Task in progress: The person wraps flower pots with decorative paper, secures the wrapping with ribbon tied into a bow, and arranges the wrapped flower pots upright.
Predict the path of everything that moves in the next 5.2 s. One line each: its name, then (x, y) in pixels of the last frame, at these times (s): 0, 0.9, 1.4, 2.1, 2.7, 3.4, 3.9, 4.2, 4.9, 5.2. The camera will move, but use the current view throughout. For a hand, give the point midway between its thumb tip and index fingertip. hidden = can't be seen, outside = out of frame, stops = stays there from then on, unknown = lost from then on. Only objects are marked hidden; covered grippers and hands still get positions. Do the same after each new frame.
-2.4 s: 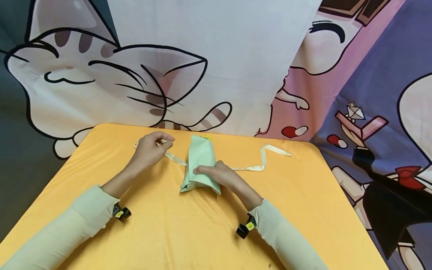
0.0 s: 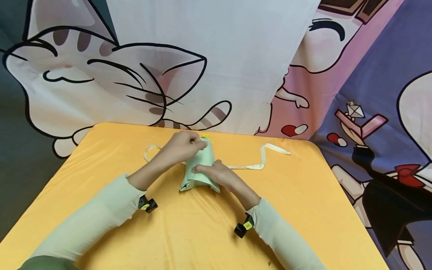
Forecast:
cream satin ribbon: (233, 167) (233, 167) (211, 153) (205, 151) (210, 153) (214, 153) (234, 158) (234, 163) (207, 143) (222, 169)
left hand: (202, 147) (242, 149) (191, 161) (197, 168) stops
right hand: (197, 174) (194, 169) (196, 174) (195, 173) (219, 162) (244, 168) (283, 185) (272, 173) (201, 139) (190, 134)

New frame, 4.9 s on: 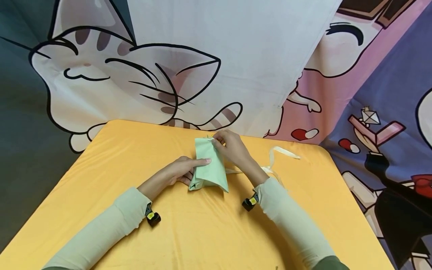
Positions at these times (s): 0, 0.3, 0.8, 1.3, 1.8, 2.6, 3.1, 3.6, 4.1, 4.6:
cream satin ribbon: (217, 144) (231, 170) (258, 170) (219, 159) (227, 157) (228, 158) (230, 164) (232, 164) (231, 164) (225, 162)
right hand: (212, 140) (201, 134) (184, 152) (225, 164) (278, 165) (299, 175) (282, 152) (279, 151) (256, 144) (219, 141)

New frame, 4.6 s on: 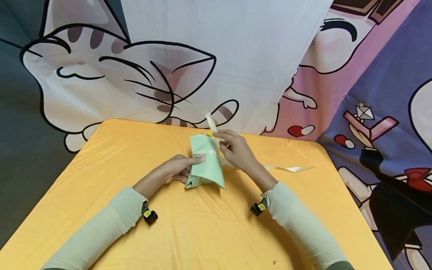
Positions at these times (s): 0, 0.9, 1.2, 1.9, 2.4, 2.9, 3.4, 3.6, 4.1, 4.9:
cream satin ribbon: (221, 160) (207, 153) (213, 151) (213, 151) (212, 151) stops
left hand: (201, 166) (201, 166) (201, 166) (201, 167) (191, 163) (184, 158) (153, 168) (145, 170) (130, 166) (196, 165)
right hand: (216, 138) (213, 152) (215, 174) (200, 166) (201, 168) (203, 168) (202, 169) (202, 169) (203, 169) (204, 165)

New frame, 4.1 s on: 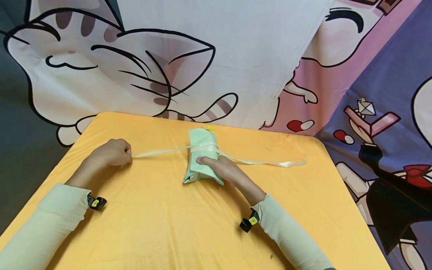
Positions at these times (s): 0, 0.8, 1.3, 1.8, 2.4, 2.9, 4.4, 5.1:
left hand: (125, 161) (194, 161) (200, 160) stops
right hand: (201, 165) (203, 160) (202, 161) (216, 161) (217, 146) (215, 148) (218, 151) (219, 146)

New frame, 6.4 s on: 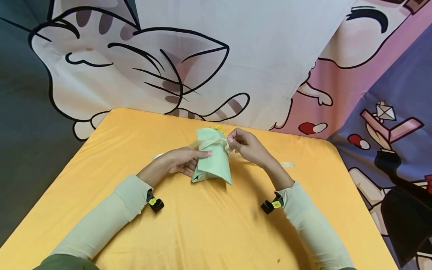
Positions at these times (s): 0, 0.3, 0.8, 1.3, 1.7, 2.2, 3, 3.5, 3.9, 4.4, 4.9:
cream satin ribbon: (219, 142) (219, 145) (219, 149) (218, 150) (220, 150) (219, 148) (215, 147) stops
left hand: (208, 160) (208, 160) (208, 160) (208, 159) (208, 159) (208, 160) (200, 154) (201, 155) (199, 158) (189, 159) (183, 157)
right hand: (227, 141) (229, 139) (231, 146) (243, 167) (260, 162) (251, 149) (223, 147) (223, 150) (226, 155) (236, 159) (242, 162)

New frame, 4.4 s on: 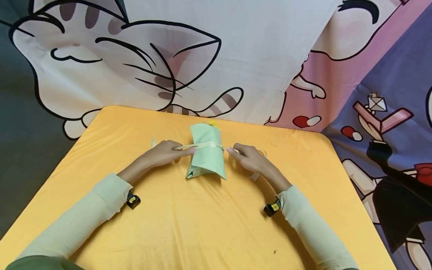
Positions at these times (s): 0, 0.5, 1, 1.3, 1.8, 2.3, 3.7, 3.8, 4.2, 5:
left hand: (184, 155) (177, 154) (175, 154) (175, 155) (170, 150) (149, 140) (196, 142) (199, 142) stops
right hand: (231, 154) (237, 157) (239, 156) (238, 156) (257, 148) (282, 142) (205, 145) stops

